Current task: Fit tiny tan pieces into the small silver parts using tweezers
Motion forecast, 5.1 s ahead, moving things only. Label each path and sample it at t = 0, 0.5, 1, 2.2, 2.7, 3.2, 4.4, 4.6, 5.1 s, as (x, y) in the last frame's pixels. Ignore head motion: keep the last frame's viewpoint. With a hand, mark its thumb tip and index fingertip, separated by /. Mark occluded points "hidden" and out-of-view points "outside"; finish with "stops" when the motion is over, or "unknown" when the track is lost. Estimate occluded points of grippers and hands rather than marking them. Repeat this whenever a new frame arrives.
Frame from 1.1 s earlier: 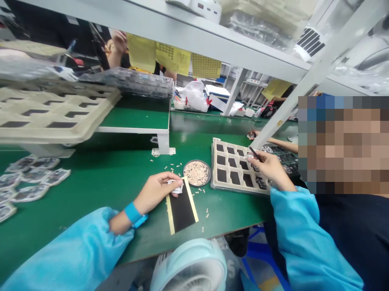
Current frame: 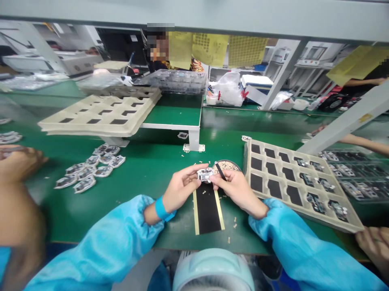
black tweezers: (221, 171) (221, 172) (221, 172) (217, 182) (232, 170) (245, 162) (222, 178) (220, 176) (221, 173)
small silver part: (205, 175) (206, 175) (207, 178) (203, 181) (185, 161) hidden (140, 137) stops
small silver part: (183, 136) (183, 136) (183, 136) (183, 136) (183, 136) (183, 136) (189, 189) (192, 191) (197, 188)
left hand: (204, 180)/(208, 166) (208, 181)/(208, 167) (206, 175)/(210, 168) (206, 182)/(210, 179) (181, 156)/(182, 159) unknown
right hand: (207, 181)/(212, 185) (208, 181)/(214, 181) (207, 183)/(210, 178) (213, 186)/(210, 180) (230, 170)/(227, 169) (236, 165)/(234, 168) (210, 184)/(215, 181) (210, 182)/(214, 180) (210, 177)/(213, 176)

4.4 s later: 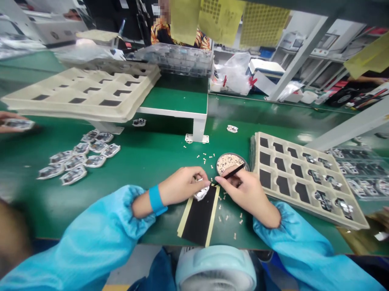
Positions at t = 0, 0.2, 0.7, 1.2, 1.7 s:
black tweezers: (230, 174) (227, 171) (228, 168) (249, 171) (242, 180)
right hand: (218, 180)/(222, 176) (216, 177)/(220, 175) (217, 172)/(219, 170) (231, 173)/(234, 171) (225, 183)/(226, 179)

